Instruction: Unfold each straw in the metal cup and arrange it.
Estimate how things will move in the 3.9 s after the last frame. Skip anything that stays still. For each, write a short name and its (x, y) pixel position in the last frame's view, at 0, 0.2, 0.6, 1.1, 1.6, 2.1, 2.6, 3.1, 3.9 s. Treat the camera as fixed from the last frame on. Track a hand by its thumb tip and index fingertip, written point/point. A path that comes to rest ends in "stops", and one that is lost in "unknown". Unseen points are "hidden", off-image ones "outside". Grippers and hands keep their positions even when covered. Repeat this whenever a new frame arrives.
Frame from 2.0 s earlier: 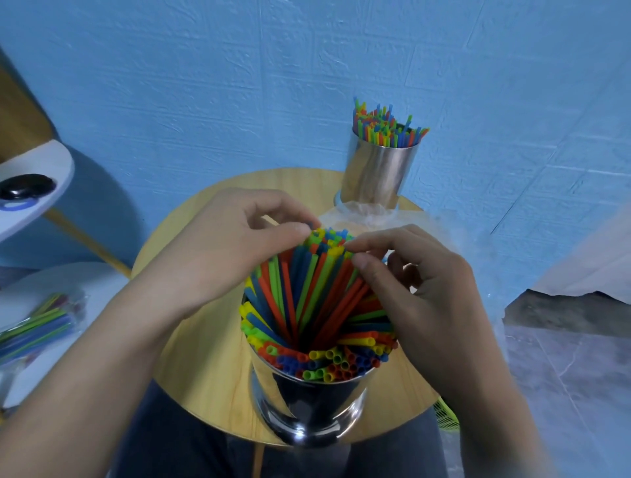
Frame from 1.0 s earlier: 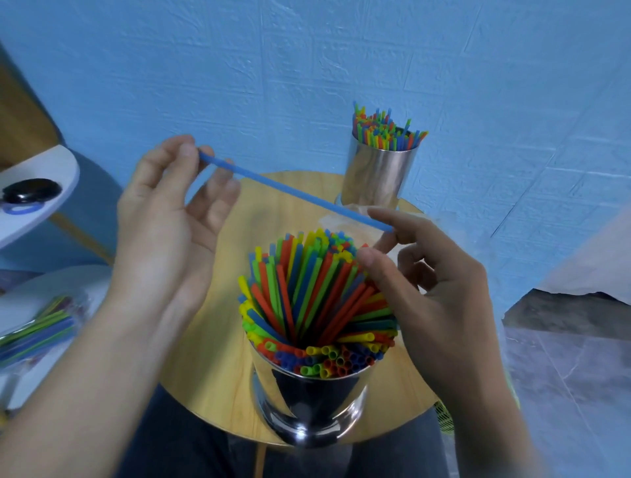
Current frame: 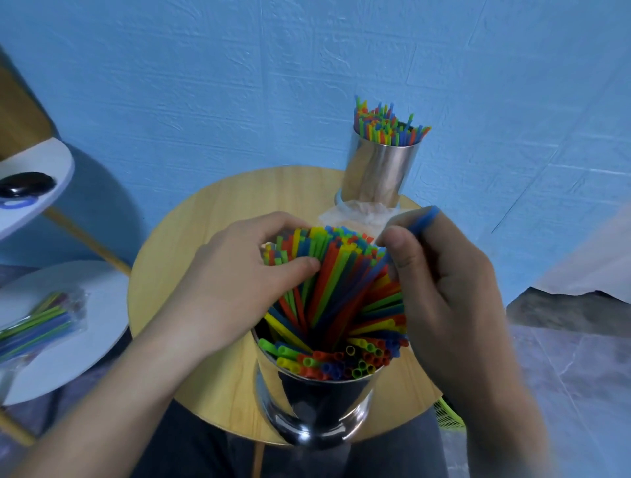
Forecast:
blue straw: (375, 268) (360, 275) hidden hidden hidden hidden hidden hidden hidden
blue straw: hidden hidden hidden hidden hidden (316, 257) (247, 171) (407, 215) (359, 274)
left hand: (325, 256)/(324, 231) (314, 260)/(322, 242) (327, 268)/(334, 236) (323, 270)/(331, 245) (337, 243)/(337, 242) (335, 213)/(339, 208) (199, 116)/(192, 98) (292, 192)/(284, 187) (331, 258)/(338, 224)
right hand: (388, 229)/(383, 257) (361, 247)/(364, 236) (349, 254)/(342, 219) (355, 260)/(349, 246) (359, 265)/(351, 248) (361, 257)/(351, 249) (357, 260)/(354, 239) (445, 212)/(430, 220) (360, 256)/(363, 235)

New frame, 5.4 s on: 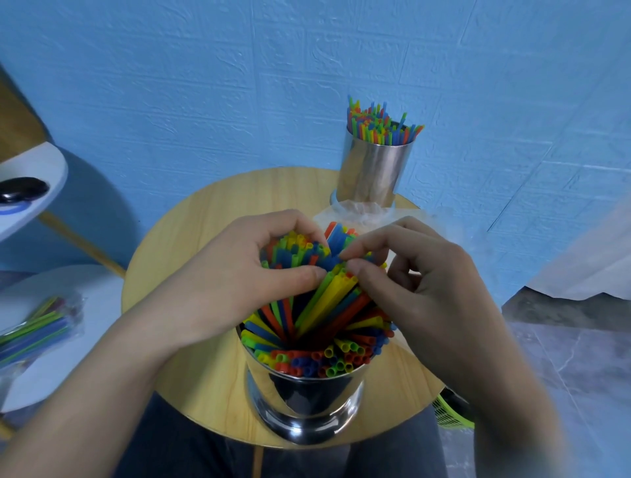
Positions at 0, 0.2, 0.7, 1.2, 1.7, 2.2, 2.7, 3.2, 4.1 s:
green straw: hidden (327, 281) (267, 166) (434, 220) (344, 271) hidden hidden hidden hidden
blue straw: hidden hidden hidden hidden hidden (242, 158) (411, 220) (347, 269) hidden
left hand: (330, 271)/(331, 251) (335, 261)/(339, 215) (240, 117)/(248, 116) (303, 205)/(303, 188) (312, 217)/(321, 213) (158, 97)/(161, 87) (289, 210)/(295, 194) (310, 255)/(312, 241) (323, 268)/(323, 248)
right hand: (352, 262)/(340, 264) (355, 252)/(352, 255) (354, 249)/(351, 220) (507, 188)/(475, 209) (345, 254)/(352, 221) (345, 254)/(342, 224) (472, 191)/(446, 210) (350, 244)/(350, 242) (346, 256)/(332, 242)

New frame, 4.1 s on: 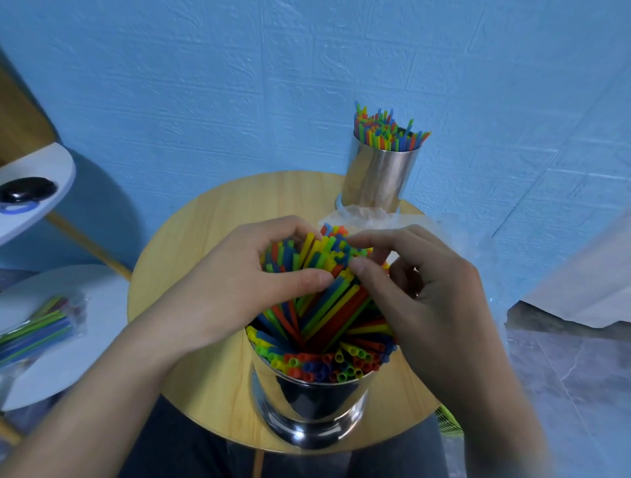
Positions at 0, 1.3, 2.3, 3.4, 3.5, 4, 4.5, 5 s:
red straw: hidden hidden hidden hidden (343, 272) (254, 179) (422, 256) (361, 283)
left hand: (334, 274)/(333, 254) (331, 275)/(334, 259) (339, 267)/(341, 234) (343, 289)/(334, 272) (349, 285)/(332, 261) (202, 107)/(218, 140) (331, 238)/(325, 220) (330, 252)/(334, 246)
right hand: (356, 263)/(343, 249) (358, 266)/(350, 268) (354, 266)/(348, 274) (347, 267)/(346, 272) (355, 260)/(354, 264) (348, 268)/(351, 239) (456, 204)/(433, 242) (361, 253)/(360, 223)

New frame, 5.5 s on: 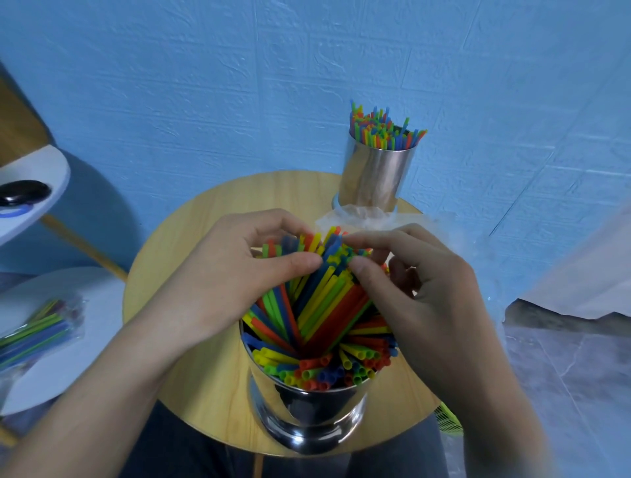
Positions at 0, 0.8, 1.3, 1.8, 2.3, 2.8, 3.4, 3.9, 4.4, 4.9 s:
red straw: hidden (297, 265) (248, 179) (347, 228) (369, 263) hidden hidden hidden hidden hidden
left hand: (326, 255)/(328, 242) (317, 226)/(329, 216) (179, 117)/(177, 103) (247, 179)/(247, 175) (309, 234)/(312, 233) (313, 229)/(305, 227) (319, 246)/(332, 224) (329, 251)/(330, 242) (348, 260)/(338, 244) (336, 249)/(337, 230)
right hand: (356, 260)/(338, 245) (351, 262)/(340, 263) (339, 268)/(339, 237) (365, 258)/(367, 243) (377, 242)/(373, 253) (359, 251)/(344, 266) (357, 262)/(347, 260) (358, 264)/(341, 254) stops

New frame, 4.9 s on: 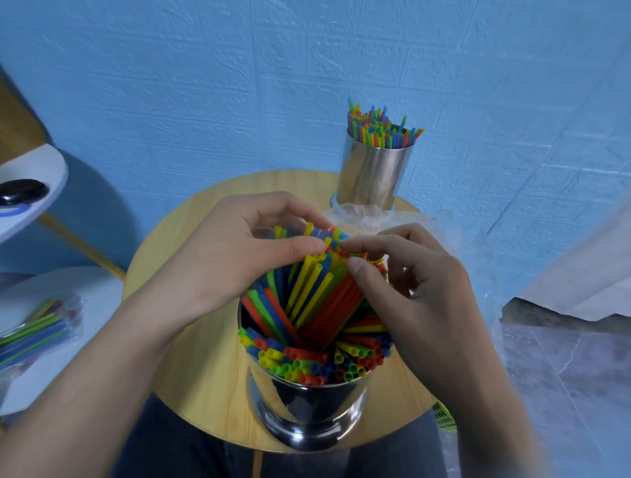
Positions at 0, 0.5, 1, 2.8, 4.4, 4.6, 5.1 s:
pair of blue straws: hidden (301, 260) (272, 202) (346, 300) hidden hidden hidden
red straw: hidden hidden hidden hidden (449, 240) (372, 271) (349, 267)
left hand: (333, 245)/(335, 226) (333, 229)/(331, 210) (252, 125)/(257, 107) (331, 211)/(348, 209) (323, 223)/(327, 227) (327, 211)/(325, 215) (213, 92)/(218, 95)
right hand: (357, 259)/(338, 248) (356, 261)/(341, 256) (354, 257)/(344, 256) (362, 243)/(341, 262) (503, 207)/(480, 238) (390, 234)/(385, 258) (347, 253)/(351, 235)

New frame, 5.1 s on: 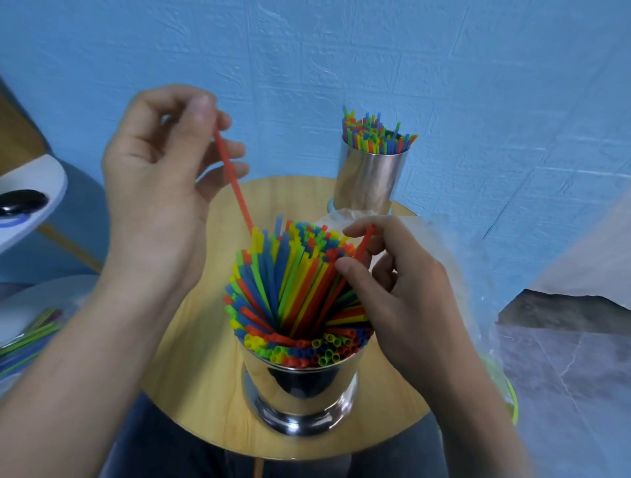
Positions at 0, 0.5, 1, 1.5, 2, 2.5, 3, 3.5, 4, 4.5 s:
red straw: (235, 185) (267, 202) (433, 232) (342, 281) hidden hidden hidden hidden hidden hidden
red straw: hidden hidden hidden hidden hidden (302, 241) (259, 187) (361, 213) (369, 264) (344, 282)
left hand: (206, 106)/(210, 109) (170, 146)/(200, 134) (297, 215)/(303, 210) (309, 244)/(318, 235) (322, 235)/(324, 241) (318, 199)/(334, 199) (162, 111)/(173, 108) (265, 184)/(269, 196) (304, 228)/(310, 231) (313, 222)/(314, 225)
right hand: (341, 259)/(344, 242) (332, 258)/(331, 227) (474, 200)/(447, 225) (343, 263)/(343, 222) (350, 254)/(339, 254) (354, 249)/(339, 249) (343, 256)/(345, 222) (415, 227)/(414, 214) (407, 223)/(395, 247) (348, 255)/(357, 244)

